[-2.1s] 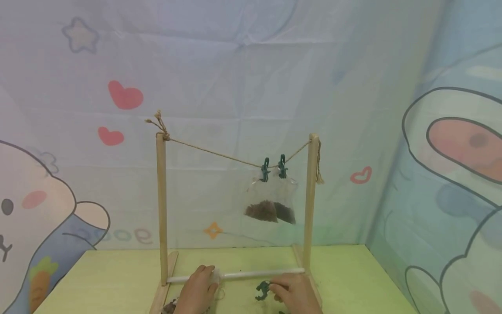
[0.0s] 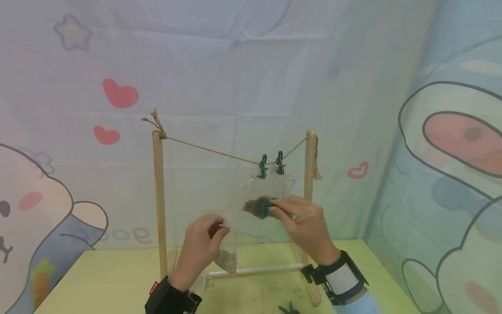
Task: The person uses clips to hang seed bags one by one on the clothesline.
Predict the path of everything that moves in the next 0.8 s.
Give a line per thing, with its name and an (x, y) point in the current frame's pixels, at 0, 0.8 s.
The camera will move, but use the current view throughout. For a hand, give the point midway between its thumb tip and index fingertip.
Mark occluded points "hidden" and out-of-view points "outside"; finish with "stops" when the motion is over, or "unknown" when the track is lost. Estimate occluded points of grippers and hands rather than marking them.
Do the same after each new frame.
mesh bag of pale seeds: (227, 252) (237, 206)
dark green clip: (264, 207) (255, 161)
left hand: (237, 221) (244, 179)
right hand: (275, 203) (266, 159)

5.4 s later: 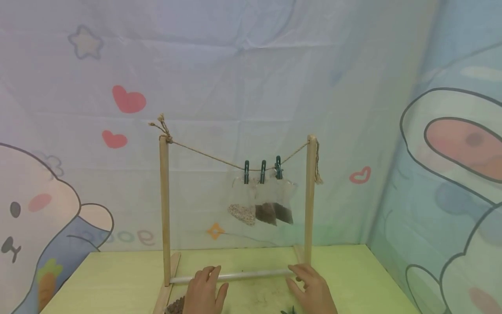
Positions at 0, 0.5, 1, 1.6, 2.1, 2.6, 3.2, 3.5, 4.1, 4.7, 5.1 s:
mesh bag of brown seeds: (177, 305) (177, 305) (177, 305) (177, 305) (177, 305) (177, 305) (177, 305) (177, 305) (177, 305) (177, 305) (198, 282)
dark green clip: (290, 311) (290, 311) (290, 311) (282, 306) (275, 301) (256, 293) (249, 292) (250, 294) (256, 288) stops
left hand: (234, 267) (244, 273) (264, 287) (265, 290) (264, 281) (266, 280) (261, 279) (262, 281) (234, 269) (214, 274) (214, 276)
right hand: (291, 263) (294, 268) (291, 292) (290, 302) (277, 280) (266, 276) (266, 272) (265, 278) (267, 272) stops

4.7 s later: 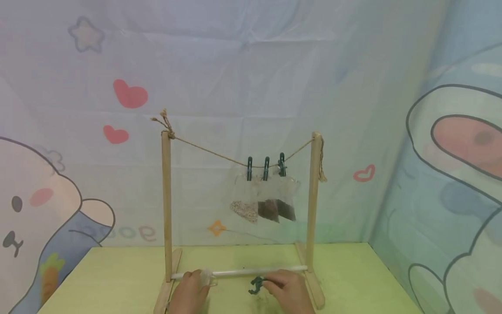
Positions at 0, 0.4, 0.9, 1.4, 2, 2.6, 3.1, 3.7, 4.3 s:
mesh bag of brown seeds: (203, 282) (204, 283) (203, 286) (200, 302) (208, 294) (211, 286) (219, 270) (222, 254) (221, 229)
dark green clip: (256, 285) (256, 286) (256, 287) (256, 286) (256, 282) (255, 265) (254, 242) (248, 223) (241, 193)
left hand: (215, 271) (216, 273) (216, 273) (217, 271) (221, 264) (222, 256) (228, 241) (232, 223) (232, 201)
right hand: (268, 271) (267, 271) (268, 272) (267, 271) (269, 269) (268, 254) (268, 234) (262, 215) (256, 188)

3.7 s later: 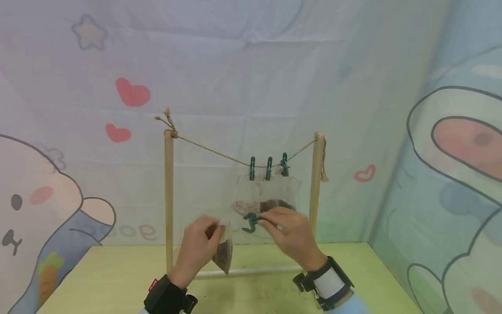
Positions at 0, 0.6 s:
mesh bag of brown seeds: (224, 253) (224, 229)
dark green clip: (250, 222) (244, 193)
left hand: (234, 223) (234, 201)
right hand: (264, 214) (258, 187)

